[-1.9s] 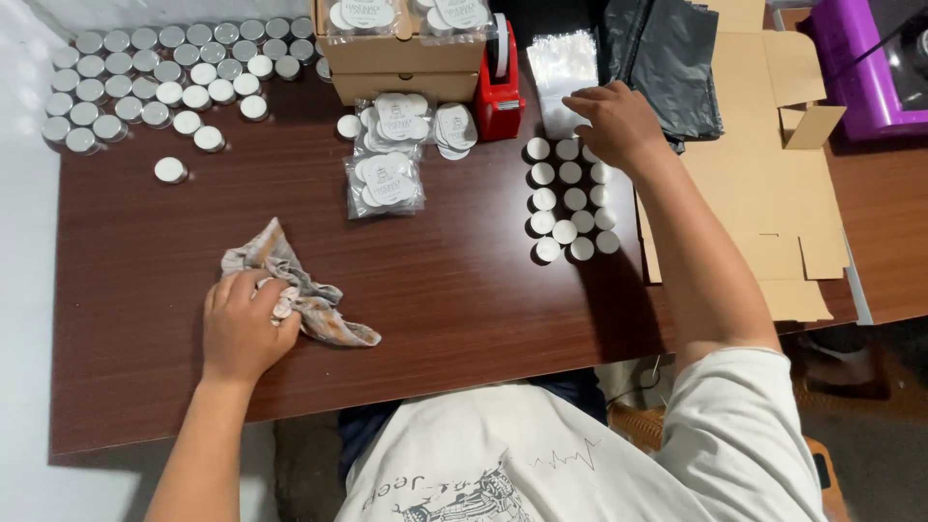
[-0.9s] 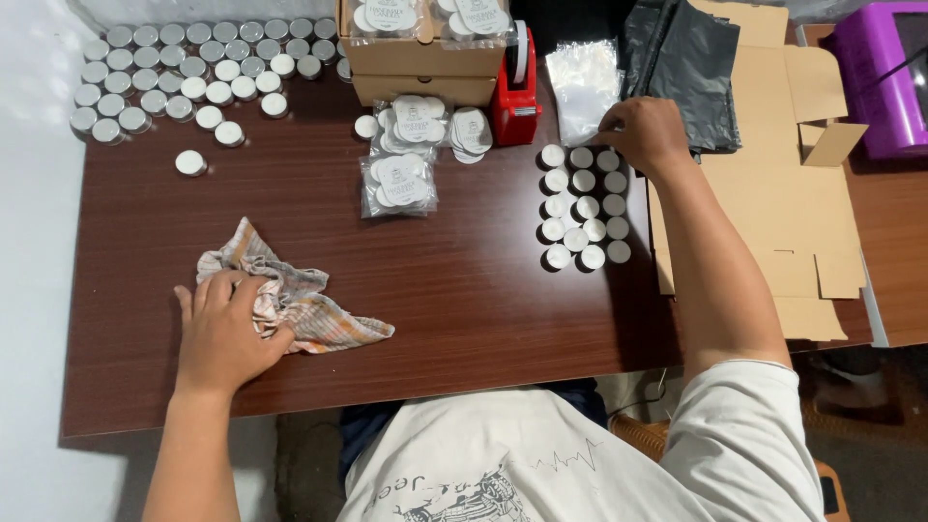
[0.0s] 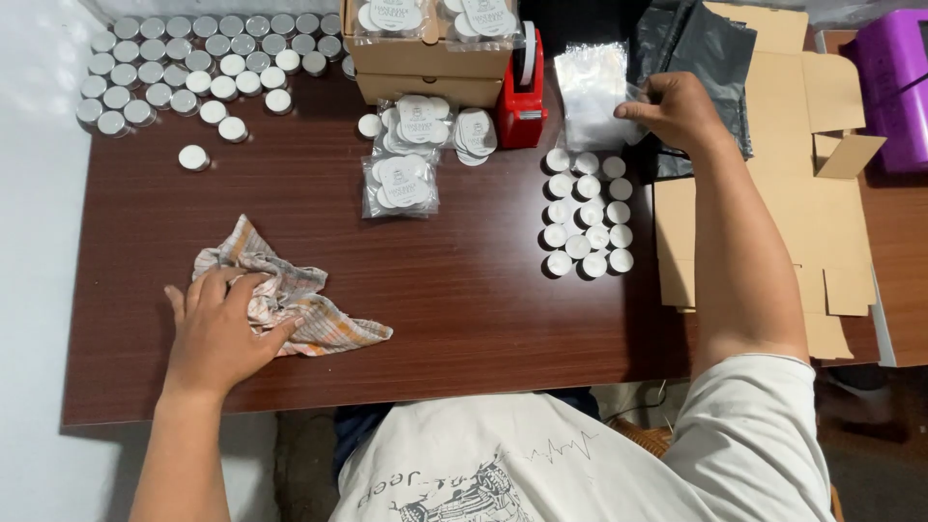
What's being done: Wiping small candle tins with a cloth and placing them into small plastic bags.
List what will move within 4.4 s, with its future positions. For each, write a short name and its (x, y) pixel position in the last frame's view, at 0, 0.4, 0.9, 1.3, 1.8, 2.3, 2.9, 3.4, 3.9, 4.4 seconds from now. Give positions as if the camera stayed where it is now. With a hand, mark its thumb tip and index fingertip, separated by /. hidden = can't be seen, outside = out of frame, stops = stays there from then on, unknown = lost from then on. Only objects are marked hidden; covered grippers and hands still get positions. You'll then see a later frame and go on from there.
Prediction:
checked cloth: (281, 297) (256, 298) stops
small clear plastic bag: (600, 110) (527, 221) (476, 276) (494, 237) (483, 232) (486, 235) stops
white tealight candle tin: (560, 262) (560, 262) (560, 262) (560, 262) (562, 259) (547, 265) (521, 248) (496, 192) stops
white tealight candle tin: (555, 235) (555, 235) (555, 235) (555, 235) (555, 235) (555, 235) (555, 235) (555, 235) (553, 237) (546, 280)
left hand: (292, 324)/(263, 280) (461, 292)/(465, 238) (469, 271)/(476, 234) (505, 299)/(505, 266) (473, 259)/(481, 255) (478, 259)/(487, 262) (492, 265)/(494, 272) (493, 274)/(497, 276) (490, 263)/(490, 271) (490, 263)/(490, 271)
right hand: (613, 111)/(656, 112) (517, 294)/(547, 253) (494, 255)/(495, 260) (510, 265)/(514, 270) (556, 278)/(559, 261) (544, 288)/(546, 277) (524, 284)/(533, 279) (538, 262)/(545, 268) (564, 255)/(556, 234) (541, 291)/(551, 278)

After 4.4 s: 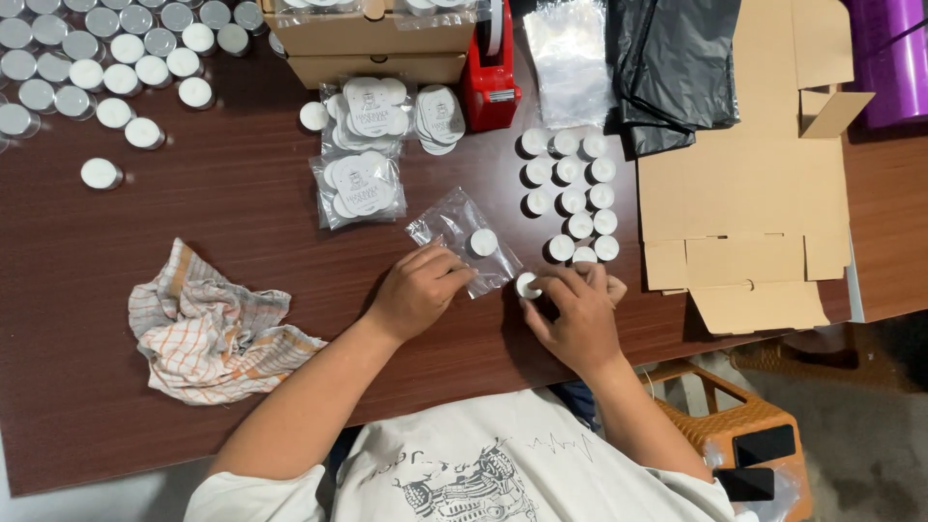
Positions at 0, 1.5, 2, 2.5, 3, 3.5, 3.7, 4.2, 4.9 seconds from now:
white tealight candle tin: (483, 242) (483, 242) (483, 242) (450, 231) (454, 229) stops
white tealight candle tin: (528, 286) (492, 251) (492, 251) (480, 245) stops
white tealight candle tin: (561, 248) (552, 254) (509, 274) (488, 270) (463, 266) (458, 260) (458, 261) (455, 263) (451, 265)
white tealight candle tin: (584, 258) (584, 258) (584, 258) (584, 258) (584, 258) (549, 269) (501, 281) (479, 276) (461, 262)
left hand: (467, 270)/(467, 278) (483, 298)/(479, 288) (478, 289)/(478, 290) (474, 288)/(477, 289) (479, 292)/(479, 286) (491, 309)/(476, 269) (482, 302)/(470, 263) (476, 302)/(471, 267) (472, 302)/(470, 273)
right hand: (523, 300)/(533, 287) (553, 270)/(544, 258) (509, 288)/(515, 282) (503, 282)/(504, 280) (516, 293)/(513, 292) (548, 283)/(544, 269) (505, 297)/(507, 282) (495, 292)/(494, 277) (491, 307)/(481, 301)

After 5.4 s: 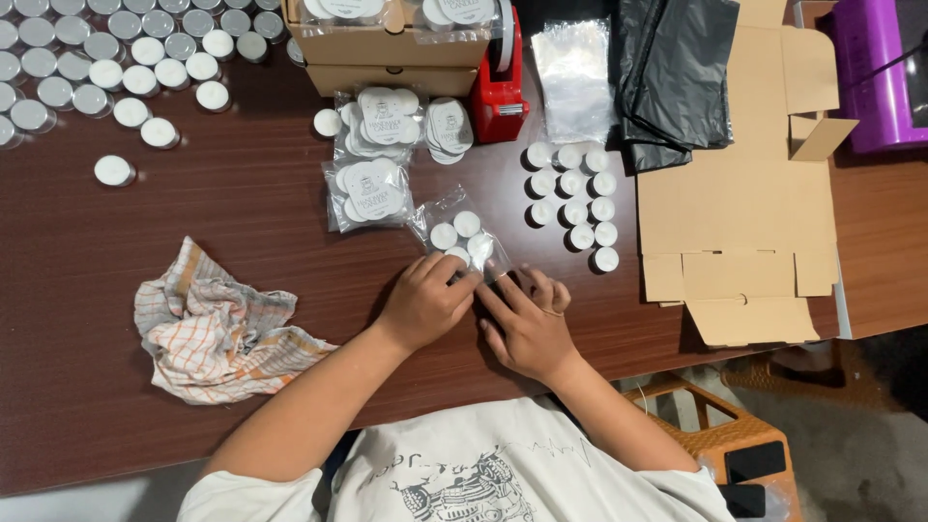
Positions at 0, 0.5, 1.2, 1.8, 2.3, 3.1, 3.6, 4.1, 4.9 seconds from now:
white oval printed label: (448, 123) (448, 123) (448, 123) (448, 123) (444, 125) (482, 331) (472, 262) (461, 246) (460, 227)
right hand: (482, 321)/(475, 284) (476, 326)/(475, 280) (464, 320)/(468, 272) (490, 267)/(492, 259) (466, 157)/(455, 143) (503, 342)/(501, 347) (478, 282)/(488, 294) (478, 277)/(488, 287) (481, 258)/(465, 244)

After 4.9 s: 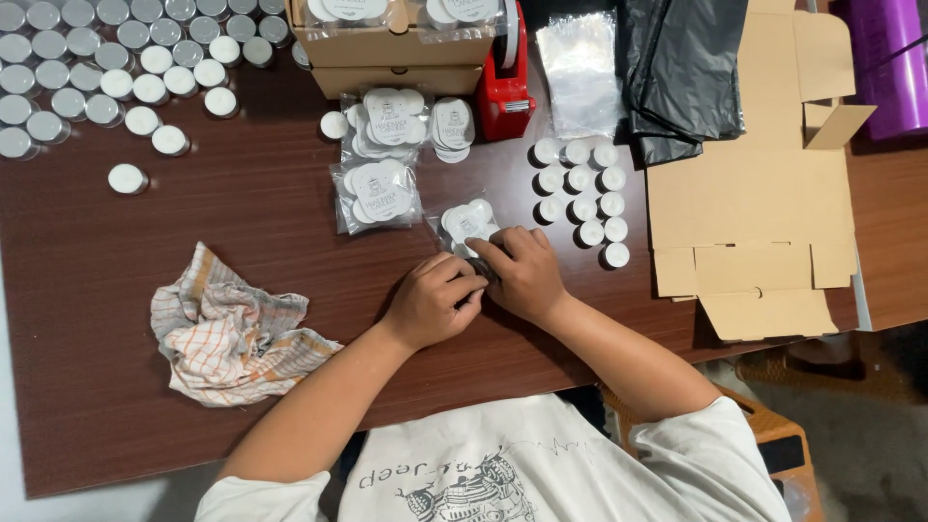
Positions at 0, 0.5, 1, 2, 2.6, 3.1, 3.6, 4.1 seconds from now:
small clear plastic bag: (467, 233) (474, 245) (475, 245) (484, 283) stops
white tealight candle tin: (480, 210) (481, 213) (480, 214) (500, 296) stops
white tealight candle tin: (492, 238) (494, 236) (495, 237) (498, 272) stops
white tealight candle tin: (452, 222) (455, 225) (454, 226) (475, 298) (472, 304) (471, 305) hidden hidden
white tealight candle tin: (463, 248) (468, 250) (469, 251) (472, 273) (470, 276) (472, 277) hidden hidden
left hand: (479, 288)/(482, 287) (468, 301)/(465, 281) (468, 282)/(468, 278) (455, 255)/(459, 250) (464, 283)/(460, 269) (480, 316)/(471, 283) (484, 316)/(478, 292) (485, 313)/(474, 293)
right hand: (490, 257)/(474, 243) (520, 265)/(511, 253) (520, 270)/(510, 251) (514, 248)/(509, 240) (505, 273)/(502, 270) (503, 287)/(503, 284) (500, 292)/(502, 290) (525, 217)/(519, 206)

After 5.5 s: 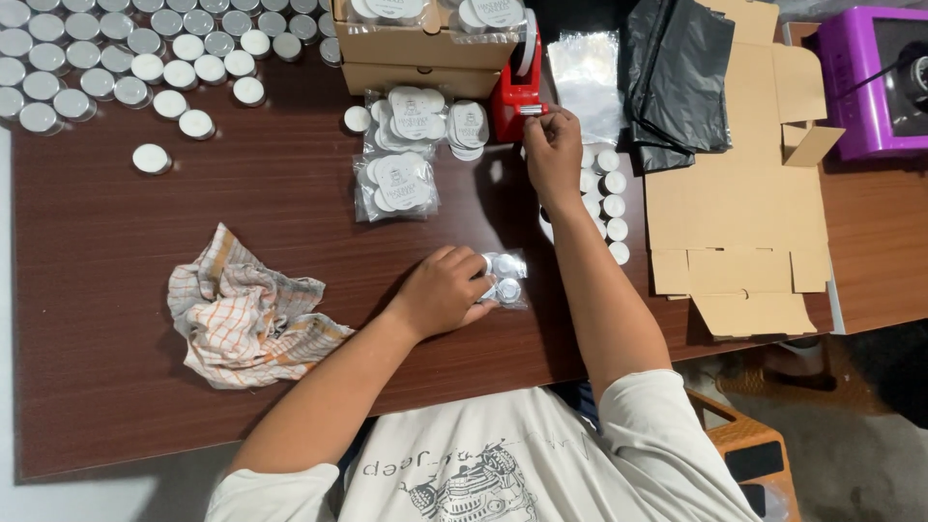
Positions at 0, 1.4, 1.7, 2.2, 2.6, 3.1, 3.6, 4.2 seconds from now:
small clear plastic bag: (499, 280) (489, 267) (490, 265) (495, 269) (498, 272) (498, 261) (487, 259) (491, 220)
white oval printed label: hidden hidden hidden hidden hidden (499, 257) (488, 258) (494, 217)
piece of clear tape: (531, 112) (495, 263) (491, 266) hidden hidden hidden hidden hidden
left hand: (493, 303)/(485, 286) (488, 290)/(479, 274) (492, 289)/(479, 272) (499, 311)/(491, 251) (484, 306)/(498, 241) (474, 246)/(487, 248) (468, 236)/(486, 239) (450, 222)/(468, 231)
right hand: (533, 120)/(532, 133) (495, 264)/(506, 253) (496, 268)/(514, 258) (511, 279)/(521, 228) (500, 279)/(505, 248) (511, 261)/(517, 265) (506, 254)/(498, 243) (503, 221)/(502, 209)

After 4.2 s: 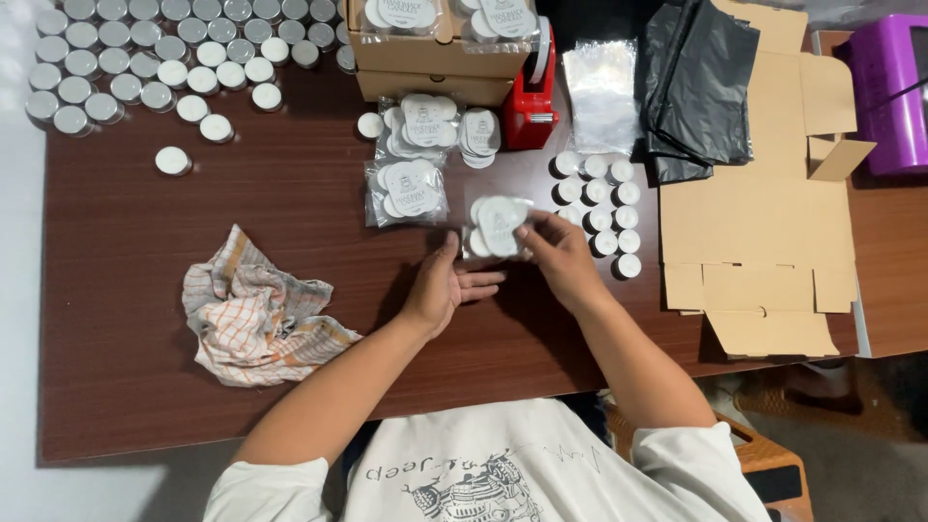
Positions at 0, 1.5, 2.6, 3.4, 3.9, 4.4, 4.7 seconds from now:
small clear plastic bag: (497, 228) (413, 183) stops
white oval printed label: (500, 225) (413, 180) stops
small clear plastic bag: hidden hidden (497, 257) (526, 270) (513, 242) (500, 246) (502, 247)
left hand: (457, 228)/(476, 237) (508, 308)/(514, 291) (490, 255)/(487, 247) (501, 274)/(476, 221) (502, 280)/(500, 281) (487, 288)/(487, 281) (493, 290)/(490, 281)
right hand: (511, 228)/(511, 216) (587, 178)/(586, 161) (506, 284)/(526, 252) (559, 248)/(567, 244) (514, 267)/(516, 264) (566, 244)/(567, 230) (559, 266)/(561, 260)

